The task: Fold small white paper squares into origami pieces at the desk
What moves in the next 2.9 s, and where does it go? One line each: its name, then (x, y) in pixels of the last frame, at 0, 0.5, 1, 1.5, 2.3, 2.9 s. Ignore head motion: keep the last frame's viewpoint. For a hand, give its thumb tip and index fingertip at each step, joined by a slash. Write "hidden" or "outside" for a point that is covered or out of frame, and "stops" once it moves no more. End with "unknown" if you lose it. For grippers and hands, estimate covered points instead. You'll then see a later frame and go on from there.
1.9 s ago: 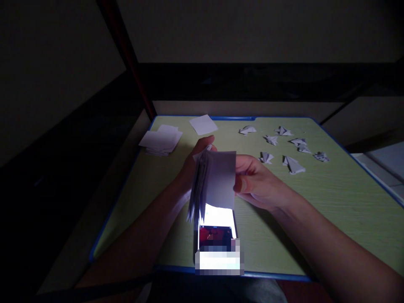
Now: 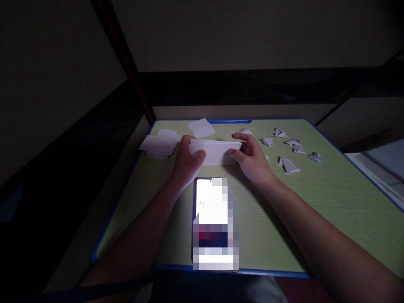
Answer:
left hand: (202, 153)/(196, 144) (203, 157)/(200, 147) (207, 154)/(204, 148) (209, 151)/(206, 147) (202, 146)/(197, 142) (200, 145)/(198, 140)
right hand: (229, 151)/(232, 138) (232, 142)/(233, 143) (230, 139)/(232, 139) (230, 142)/(234, 137) (238, 139)/(232, 135) (234, 138)/(232, 145)

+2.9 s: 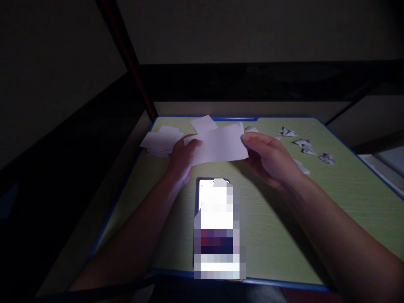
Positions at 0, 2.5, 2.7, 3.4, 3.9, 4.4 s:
stack of white rectangular paper strips: (217, 145) (224, 151) (223, 155) (220, 149) stops
right hand: (241, 136)/(239, 144) (242, 149)/(232, 160) (257, 131)/(230, 154) (233, 147)/(241, 130) (231, 144)/(237, 133) (230, 143)/(236, 134)

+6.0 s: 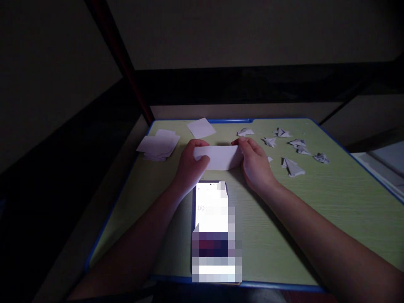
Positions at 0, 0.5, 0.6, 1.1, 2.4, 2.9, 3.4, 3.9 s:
stack of white rectangular paper strips: (219, 157) (211, 149) (211, 148) (214, 151) (218, 156) (219, 161) (220, 164) (221, 167)
left hand: (205, 160)/(207, 148) (198, 150)/(194, 140) (197, 149)/(193, 139) (199, 150)/(197, 140) unknown
right hand: (239, 136)/(234, 146) (235, 141)/(232, 146) (234, 142)/(231, 145) (239, 135)/(238, 145) (238, 132)/(221, 145) (235, 134)/(216, 149) (233, 139)/(218, 151) (231, 144)/(222, 153)

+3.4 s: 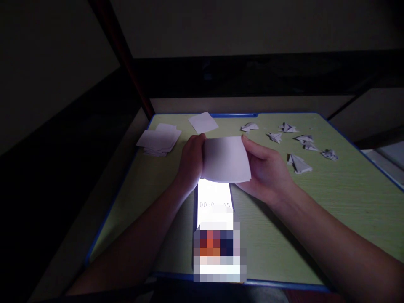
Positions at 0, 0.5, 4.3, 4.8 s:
stack of white rectangular paper strips: (223, 159) (224, 162) (224, 174) (224, 176)
left hand: (203, 134)/(204, 145) (204, 135)/(207, 148) (209, 133)/(214, 150) unknown
right hand: (238, 132)/(221, 145) (236, 137)/(226, 148) (232, 139)/(219, 151) (250, 140)/(214, 172)

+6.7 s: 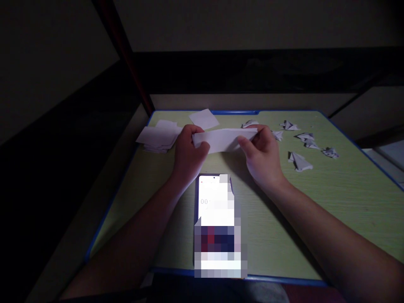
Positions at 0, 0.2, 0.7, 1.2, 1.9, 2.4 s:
stack of white rectangular paper strips: (224, 140) (234, 130) (229, 130) (222, 131) (222, 139) (220, 150)
left hand: (205, 145)/(203, 138) (202, 129)/(205, 137) (205, 142)/(206, 130) (199, 141)/(197, 125) (200, 144)/(196, 142) (197, 122)/(208, 137)
right hand: (239, 137)/(248, 133) (252, 130)/(258, 129) (247, 143)/(250, 130) (251, 126)/(249, 143) (247, 128)/(246, 140) (242, 147)/(237, 153)

